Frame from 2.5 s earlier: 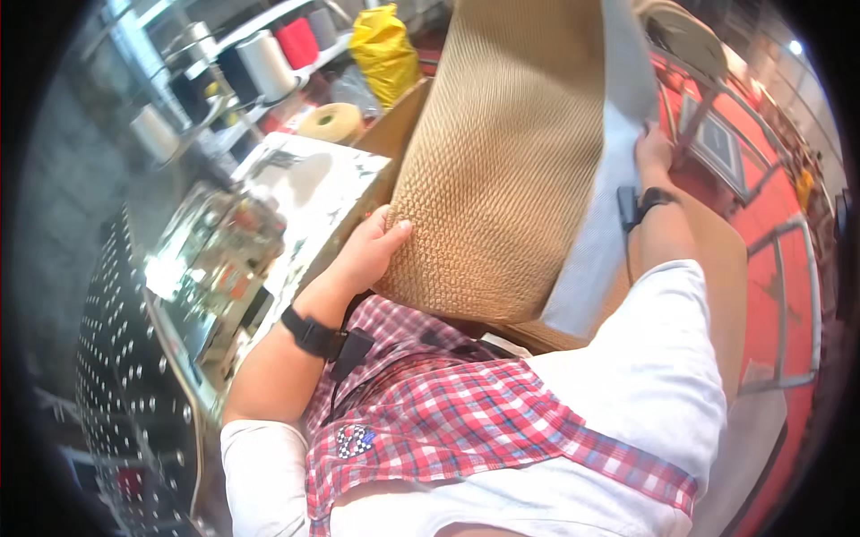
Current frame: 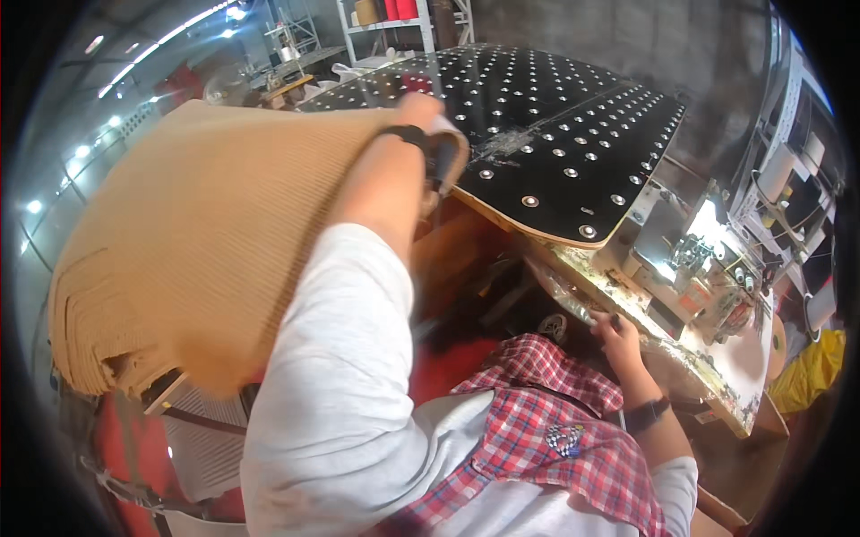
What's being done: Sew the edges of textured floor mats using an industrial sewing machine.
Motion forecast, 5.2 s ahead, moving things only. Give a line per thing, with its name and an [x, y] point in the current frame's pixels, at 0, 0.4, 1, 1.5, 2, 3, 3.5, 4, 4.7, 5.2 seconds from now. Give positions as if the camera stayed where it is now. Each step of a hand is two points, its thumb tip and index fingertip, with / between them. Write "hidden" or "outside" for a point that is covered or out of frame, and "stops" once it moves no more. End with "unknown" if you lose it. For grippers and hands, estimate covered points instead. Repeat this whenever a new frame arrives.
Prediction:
tan woven floor mat: [215, 228] [461, 218] [480, 257] [505, 267] [516, 255] [552, 238] [575, 228] [588, 206] [595, 163] [573, 226]
small dark thread snips: [614, 322] [624, 285] [643, 311] [655, 317] [658, 321] [644, 331] [640, 335] [648, 327] [653, 331] [653, 297]
left hand: [432, 119]/[432, 109] [576, 189]/[581, 189] [269, 278]/[281, 291] [277, 272]/[285, 273] [297, 262]/[307, 264] [380, 258]/[414, 242] [512, 291]/[518, 266] [566, 241]/[563, 219] [602, 187]/[599, 170] [590, 320]/[601, 293]
right hand: [606, 319]/[602, 323] [614, 278]/[609, 280] [631, 300]/[626, 296] [643, 308]/[638, 302] [652, 310]/[646, 306] [631, 323]/[627, 323] [630, 326]/[626, 329] [640, 318]/[633, 334] [644, 324]/[637, 334] [645, 288]/[632, 291]

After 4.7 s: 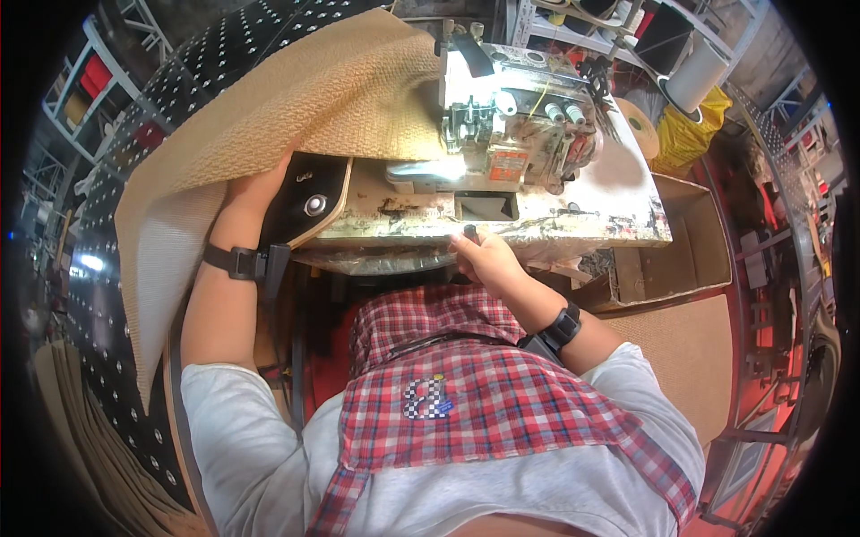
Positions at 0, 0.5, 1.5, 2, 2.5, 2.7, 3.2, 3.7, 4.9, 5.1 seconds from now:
tan woven floor mat: [269, 121] [279, 228] [294, 199] [285, 234] [293, 209] [297, 201] [307, 194] [324, 216] [328, 128] [332, 115]
small dark thread snips: [472, 234] [440, 207] [456, 205] [463, 205] [461, 219] [460, 235] [462, 261] [462, 265] [472, 238] [473, 237]
left hand: [294, 140]/[281, 122] [375, 314]/[364, 274] [157, 313]/[164, 299] [189, 415]/[193, 383] [218, 404]/[215, 370] [221, 406]/[217, 365] [193, 370]/[201, 331] [173, 350]/[191, 313] [289, 196]/[259, 164] [293, 174]/[263, 144]
right hand: [454, 237]/[455, 250] [421, 208]/[411, 217] [448, 189]/[439, 196] [447, 205]/[433, 209] [436, 226]/[438, 224] [437, 247]/[447, 250] [435, 280]/[445, 257] [438, 277]/[436, 272] [455, 237]/[455, 256] [457, 237]/[458, 254]

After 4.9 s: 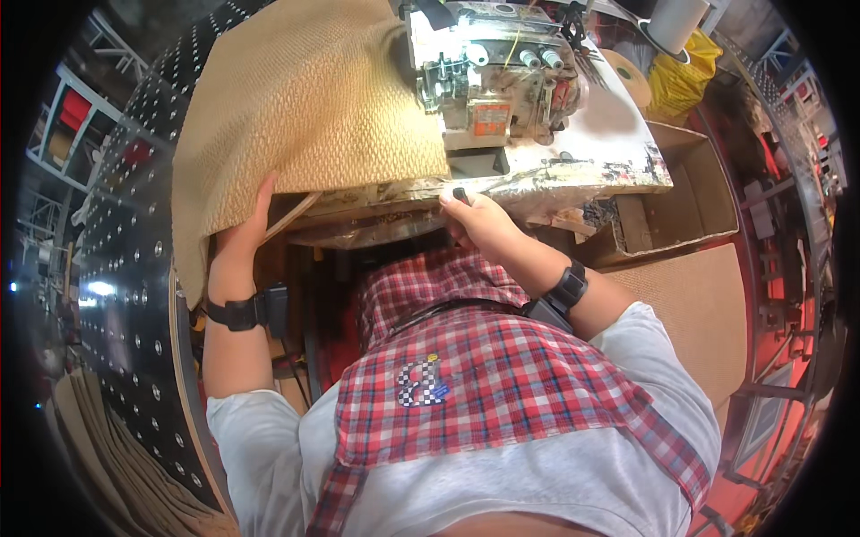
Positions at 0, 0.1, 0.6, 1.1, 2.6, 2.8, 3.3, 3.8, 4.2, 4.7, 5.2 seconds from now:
tan woven floor mat: [302, 107] [305, 94] [282, 87] [306, 168] [279, 205] [287, 198] [299, 163] [285, 109] [262, 100] [283, 212] [280, 181]
small dark thread snips: [461, 196] [462, 195] [449, 182] [455, 172] [449, 199] [447, 204] [451, 199] [459, 198] [450, 188] [451, 173] [451, 167]
left hand: [271, 179]/[240, 154] [273, 157]/[242, 134] [283, 131]/[250, 109] [346, 403]/[373, 356] [214, 364]/[217, 323] [259, 335]/[246, 298] [277, 240]/[256, 215] [276, 158]/[249, 137] [286, 128]/[259, 108] [348, 324]/[333, 291] [150, 257]/[137, 261]
right hand: [444, 197]/[446, 216] [445, 197]/[449, 214] [429, 183]/[427, 199] [430, 177]/[419, 181] [430, 201]/[430, 198] [428, 208]/[431, 206] [431, 202]/[436, 219] [440, 198]/[442, 214] [432, 191]/[432, 205] [425, 182]/[417, 181] [432, 154]/[425, 164]

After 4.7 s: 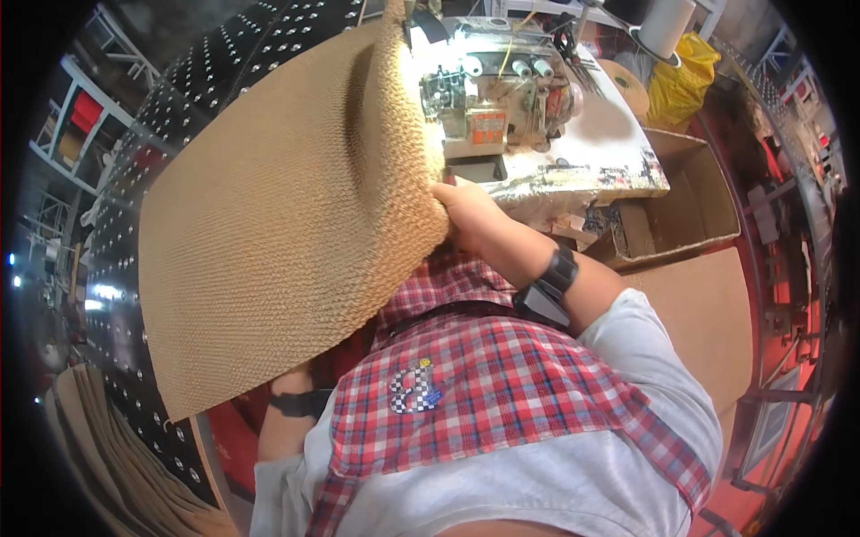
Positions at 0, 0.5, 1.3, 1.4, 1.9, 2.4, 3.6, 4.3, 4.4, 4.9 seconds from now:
tan woven floor mat: [289, 215] [286, 187] [286, 202] [287, 201] [286, 184] [288, 175] [311, 156] [305, 103] [305, 96] [308, 71]
small dark thread snips: [449, 179] [449, 173] [448, 164] [450, 161] [442, 163] [443, 191] [447, 205] [486, 185] [495, 182] [503, 180]
left hand: [350, 325]/[336, 294] [157, 258]/[144, 262] [188, 394]/[194, 367] [191, 392]/[197, 365] [212, 371]/[214, 343] [243, 365]/[252, 333] [211, 263]/[211, 248] [228, 186]/[223, 176] [235, 188]/[228, 170] [238, 148]/[233, 131]
right hand: [424, 187]/[417, 187] [431, 161]/[425, 171] [431, 163]/[419, 170] [434, 158]/[422, 166] [426, 161]/[420, 170] [424, 206]/[430, 213] [430, 212]/[435, 223] [470, 185]/[468, 197] [478, 181]/[475, 194] [487, 182]/[484, 194]

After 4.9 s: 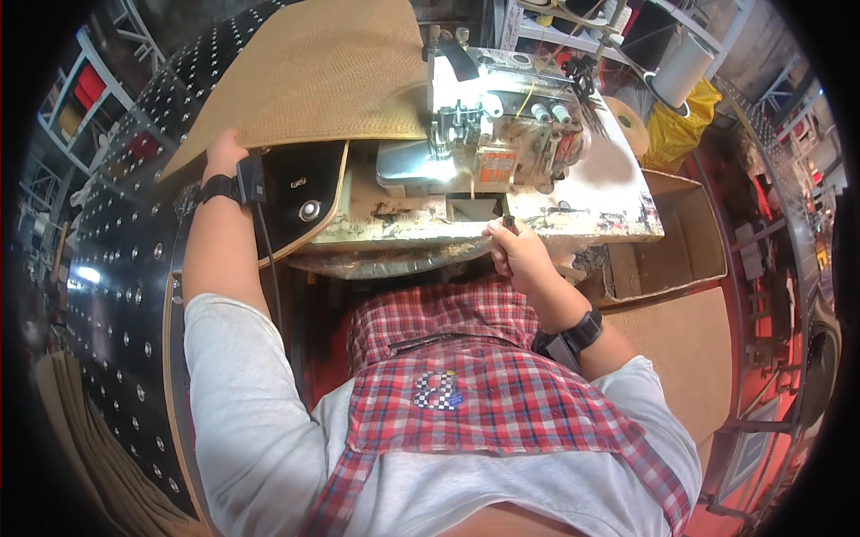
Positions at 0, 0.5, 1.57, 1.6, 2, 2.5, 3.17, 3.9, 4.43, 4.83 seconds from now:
tan woven floor mat: [322, 81] [303, 88] [305, 87] [303, 87] [302, 83] [253, 100] [244, 212] [530, 181] [668, 372] [671, 366]
small dark thread snips: [509, 223] [455, 181] [409, 137] [406, 136] [397, 125] [433, 155] [335, 90] [619, 344] [683, 428] [671, 429]
left hand: [243, 152]/[239, 133] [381, 149]/[401, 128] [394, 123]/[402, 108] [394, 122]/[401, 109] [383, 133]/[400, 129] [211, 174]/[228, 160] [163, 283]/[161, 285] outside/[437, 453] [586, 311]/[595, 300] [583, 311]/[586, 300]
right hand: [494, 223]/[489, 234] [448, 182]/[441, 187] [417, 130]/[405, 142] [417, 130]/[405, 142] [398, 131]/[411, 124] [411, 161]/[434, 161] [345, 97]/[350, 85] unknown

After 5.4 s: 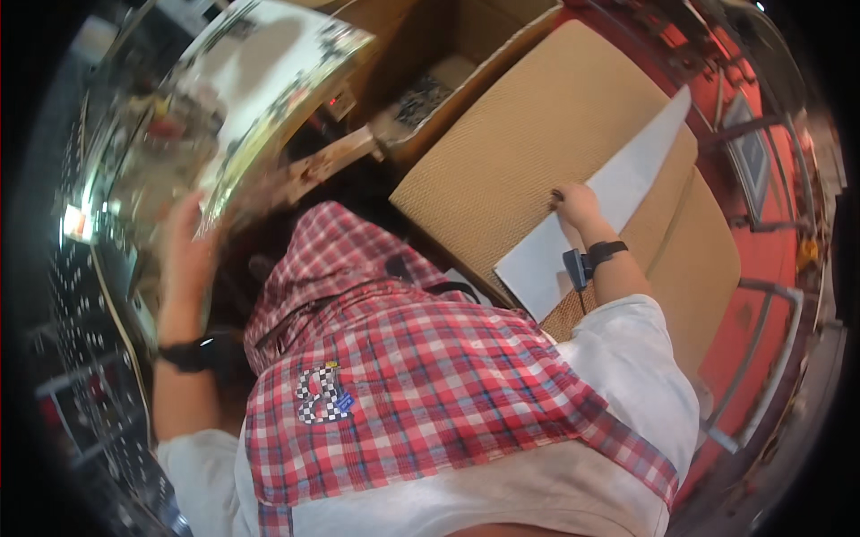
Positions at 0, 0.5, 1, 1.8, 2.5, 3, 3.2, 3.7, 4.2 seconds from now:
tan woven floor mat: [544, 168] [573, 117] stops
tan woven floor mat: hidden hidden hidden [188, 500] [194, 457] [184, 446] [175, 434] [161, 434] [154, 417]
small dark thread snips: [556, 196] [543, 167] [251, 259] [129, 359] [175, 234] [182, 233] [190, 249] [205, 272] [212, 278]
right hand: [560, 199]/[564, 196] [550, 173]/[553, 172] [258, 270]/[261, 256] [127, 380]/[123, 357] [168, 256]/[174, 263] [169, 250]/[179, 259] [179, 267]/[186, 272] [197, 303]/[202, 292] [203, 307]/[213, 295]

